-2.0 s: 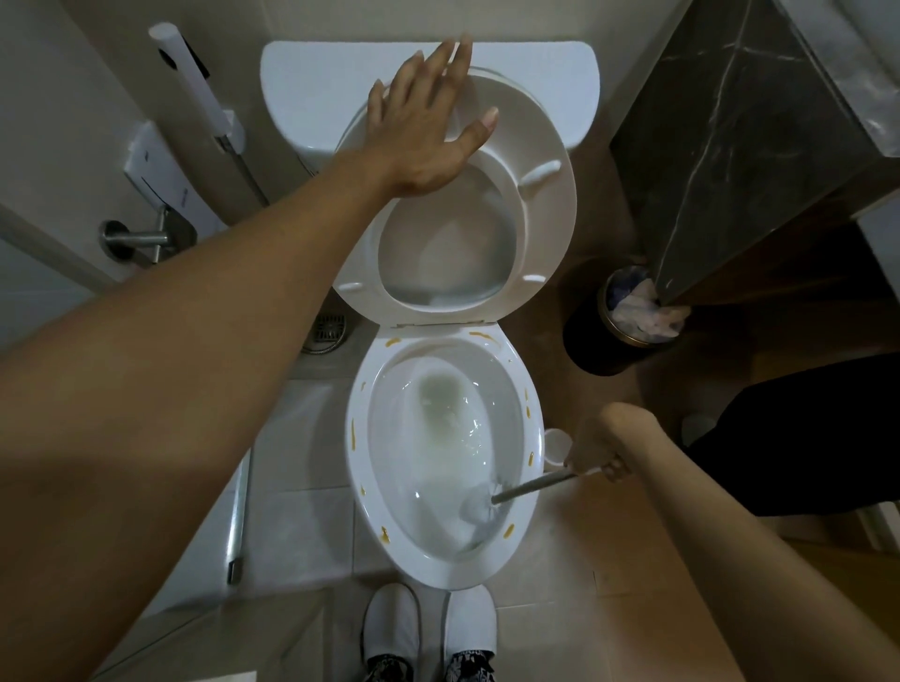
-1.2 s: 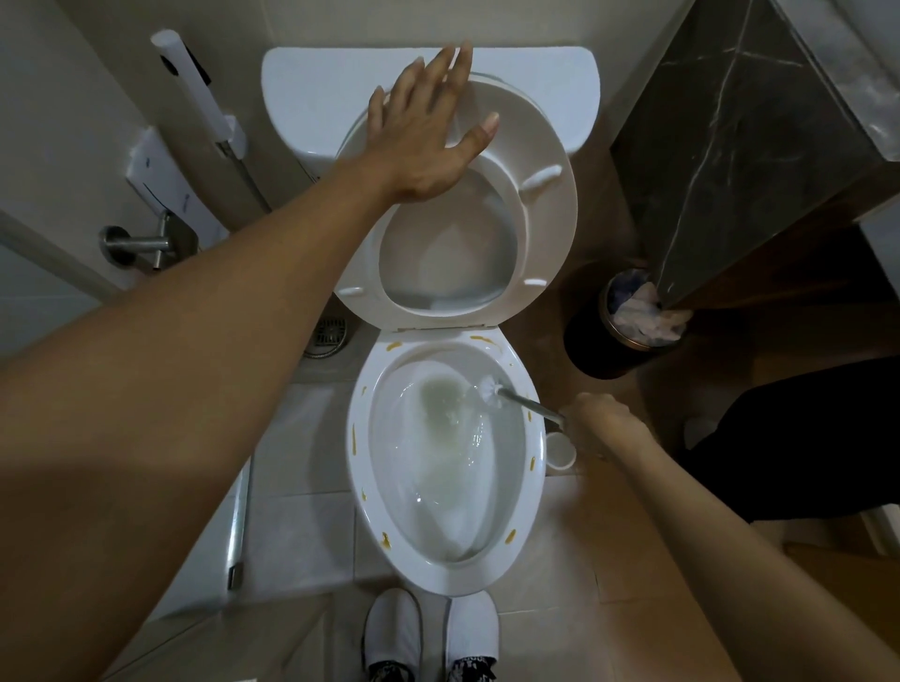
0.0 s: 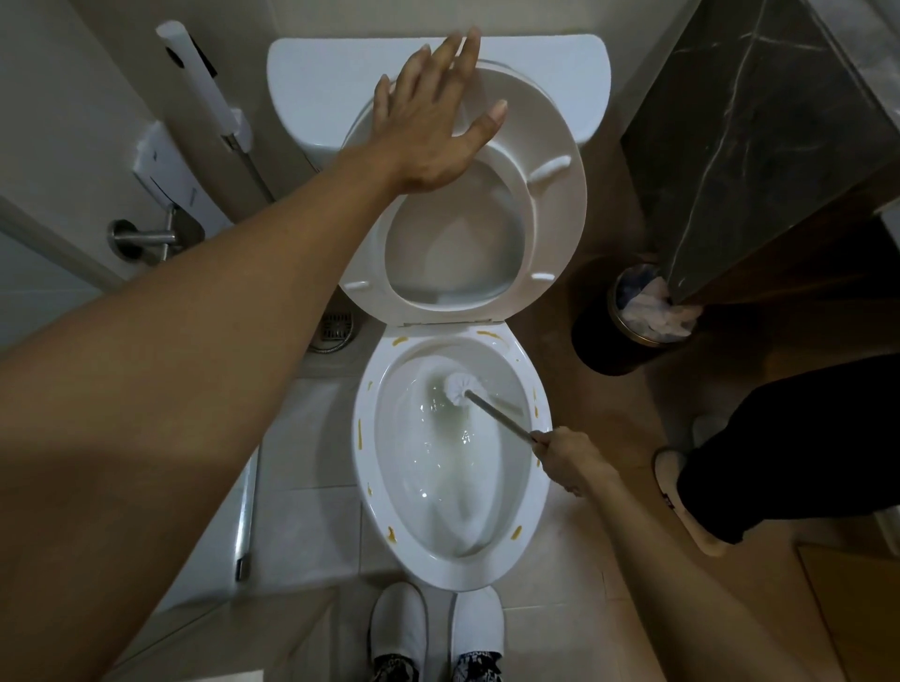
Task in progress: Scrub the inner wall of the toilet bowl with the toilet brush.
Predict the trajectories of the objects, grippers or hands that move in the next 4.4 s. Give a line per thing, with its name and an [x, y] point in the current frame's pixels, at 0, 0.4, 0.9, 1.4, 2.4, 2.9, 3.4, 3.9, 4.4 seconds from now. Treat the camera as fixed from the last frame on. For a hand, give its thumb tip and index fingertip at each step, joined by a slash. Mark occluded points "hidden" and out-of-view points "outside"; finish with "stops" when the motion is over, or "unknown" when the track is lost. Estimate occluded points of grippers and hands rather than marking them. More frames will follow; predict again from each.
toilet brush with white bristles and metal handle: [502, 418] [503, 422] [490, 463] [486, 466] [463, 425] [482, 405] [472, 413] [453, 435] [454, 440]
right hand: [540, 441]/[538, 443] [541, 434]/[541, 442] [522, 481]/[521, 486] [520, 496]/[509, 501] [492, 450]/[487, 450] [513, 435]/[506, 426] [502, 442]/[494, 433] [483, 457]/[476, 453] [492, 454]/[491, 460]

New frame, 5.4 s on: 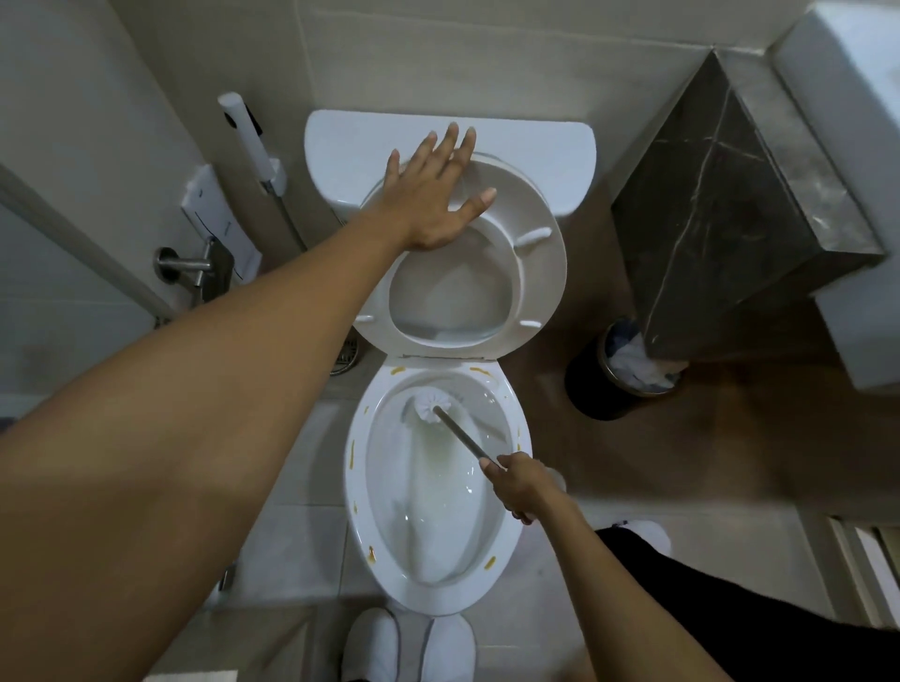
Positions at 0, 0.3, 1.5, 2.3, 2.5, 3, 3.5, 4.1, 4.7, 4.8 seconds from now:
toilet brush with white bristles and metal handle: [468, 440] [464, 437] [432, 429] [435, 422] [431, 423] [424, 436] [420, 430] [421, 436] stops
left hand: [487, 192]/[468, 130] [439, 192]/[413, 126] [326, 256]/[317, 221] [341, 243]/[335, 204] [340, 244]/[336, 206] [343, 248]/[336, 207] stops
right hand: [485, 457]/[496, 472] [478, 452]/[497, 470] [441, 463]/[478, 443] [437, 455]/[479, 435] [433, 457]/[474, 436] [427, 466]/[466, 447] [440, 464]/[449, 453] [441, 470]/[444, 467] stops

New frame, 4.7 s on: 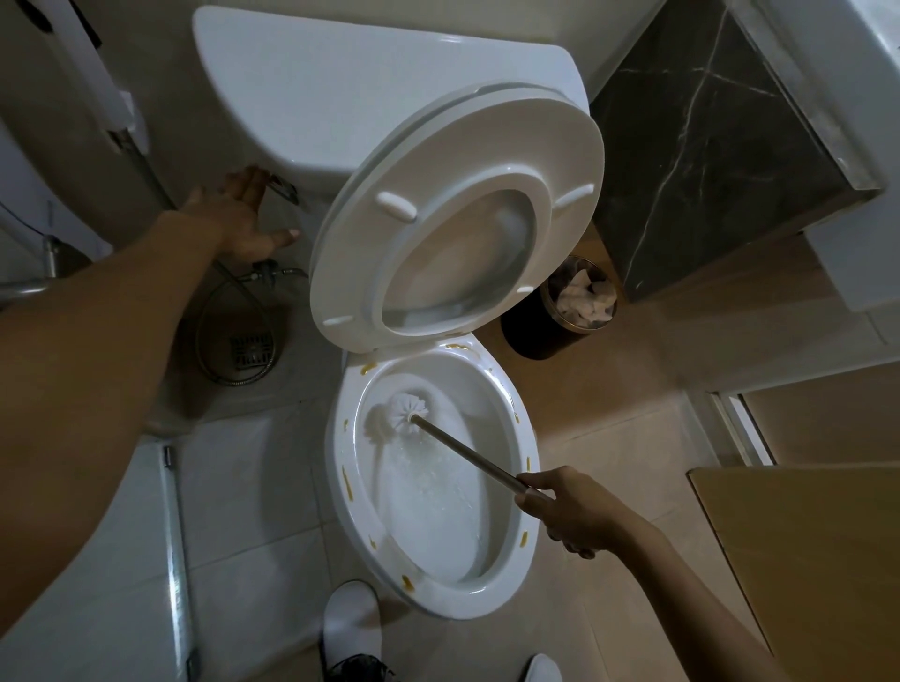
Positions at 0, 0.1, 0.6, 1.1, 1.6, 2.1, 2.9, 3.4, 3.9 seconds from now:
toilet brush with white bristles and metal handle: [472, 456] [473, 456] [466, 481] [467, 483] [461, 481] [464, 475] [529, 510] [656, 524] [708, 506]
left hand: [295, 234]/[260, 170] [295, 234]/[261, 169] [296, 235]/[261, 170] [296, 235]/[260, 169] [295, 233]/[260, 170] [291, 229]/[260, 169] [279, 228]/[230, 161] [486, 167]/[445, 81] [631, 193]/[621, 123]
right hand: [520, 490]/[510, 474] [520, 491]/[509, 475] [517, 507]/[504, 494] [518, 512]/[506, 496] [513, 509]/[501, 492] [517, 504]/[504, 490] [576, 531]/[563, 529] [653, 535]/[651, 547] [694, 524]/[684, 524]

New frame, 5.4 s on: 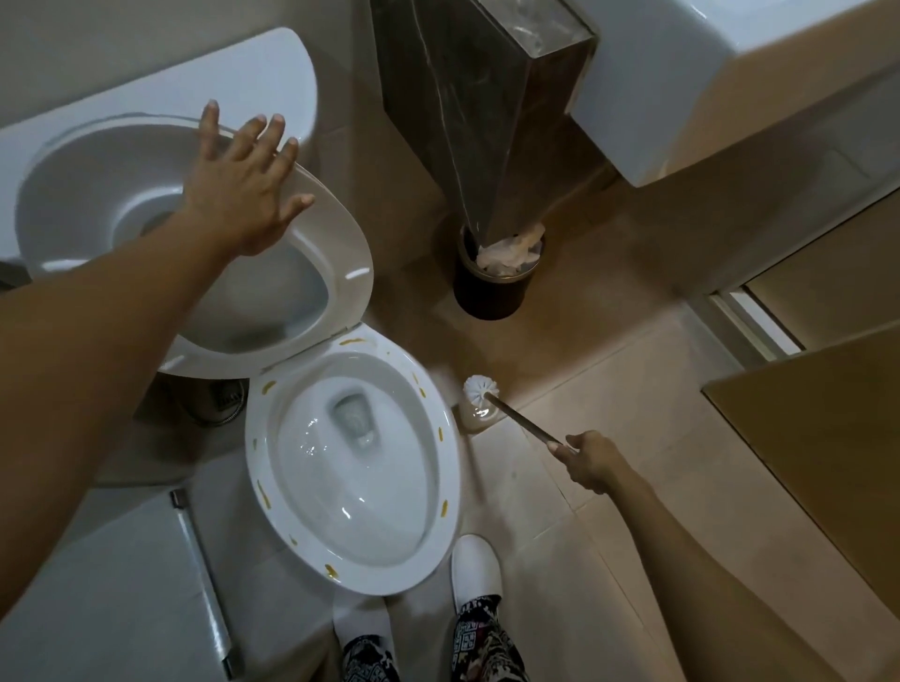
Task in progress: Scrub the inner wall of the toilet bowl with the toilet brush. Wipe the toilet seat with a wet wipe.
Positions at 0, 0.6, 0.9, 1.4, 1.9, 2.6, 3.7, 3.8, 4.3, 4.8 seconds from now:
toilet brush with white bristles and metal handle: [525, 422] [506, 413] [489, 390] [485, 396] [485, 396] [485, 396] hidden hidden hidden hidden
left hand: [313, 192]/[289, 129] [309, 194]/[285, 131] [311, 195]/[288, 133] [312, 196]/[289, 133] [318, 179]/[291, 126] [169, 149]/[94, 96] unknown
right hand: [550, 440]/[571, 449] [525, 410]/[541, 417] [510, 375]/[507, 370] [485, 383]/[502, 342] [495, 375]/[516, 339] [447, 254]/[463, 222] outside outside outside unknown

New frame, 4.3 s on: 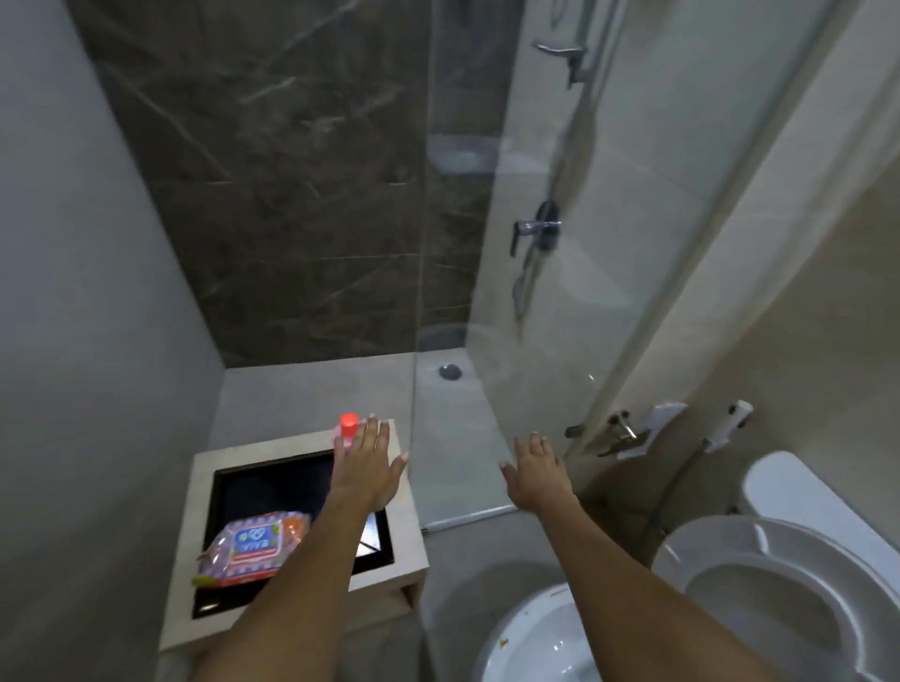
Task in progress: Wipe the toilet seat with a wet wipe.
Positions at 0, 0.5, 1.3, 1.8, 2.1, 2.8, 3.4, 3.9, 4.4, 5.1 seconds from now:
left hand: [404, 449]/[383, 416] [244, 446]/[227, 419] [234, 541]/[221, 519] [245, 558]/[228, 548] [245, 566]/[228, 553] [244, 566]/[229, 549] [242, 548]/[230, 518] [256, 547]/[246, 511] [256, 550]/[243, 515] [254, 557]/[239, 517]
right hand: [503, 458]/[520, 432] [340, 446]/[360, 419] [266, 537]/[277, 506] [261, 562]/[276, 531] [258, 558]/[280, 534] [253, 546]/[279, 532] [275, 498]/[278, 482] [274, 510]/[279, 494] [270, 549]/[273, 544] [269, 555]/[271, 547]

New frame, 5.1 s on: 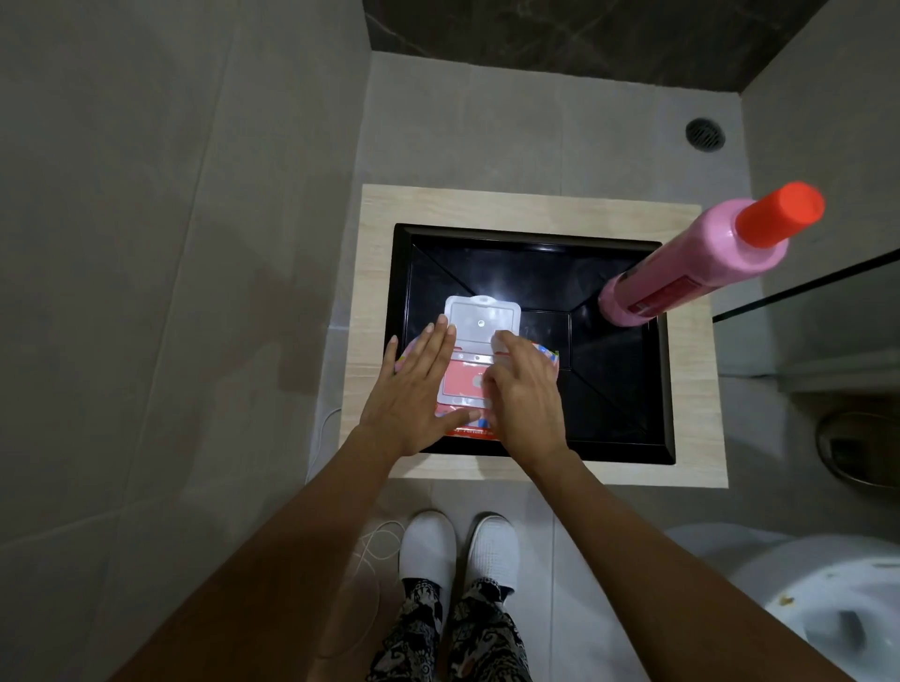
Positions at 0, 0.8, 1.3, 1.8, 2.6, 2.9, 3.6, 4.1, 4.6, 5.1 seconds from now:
colorful wet wipes pack with flip lid: [470, 385] [480, 385] stops
white wet wipe: hidden [505, 366] [549, 305] [534, 341] [557, 354] [568, 368] [544, 383] [611, 413] [830, 512] outside
left hand: [478, 410]/[448, 328] [490, 401]/[459, 318] [495, 406]/[462, 314] [506, 363]/[478, 267] [517, 368]/[485, 294] [504, 403]/[473, 375] [507, 439]/[480, 373] [540, 419]/[516, 347] [751, 497]/[716, 399] [867, 645]/[865, 568]
right hand: [486, 396]/[493, 388] [534, 352]/[535, 343] [609, 296]/[595, 286] [557, 381]/[554, 355] [584, 395]/[584, 358] [599, 416]/[594, 372] [564, 450]/[558, 387] [643, 474]/[644, 402] [857, 569]/[878, 516] outside

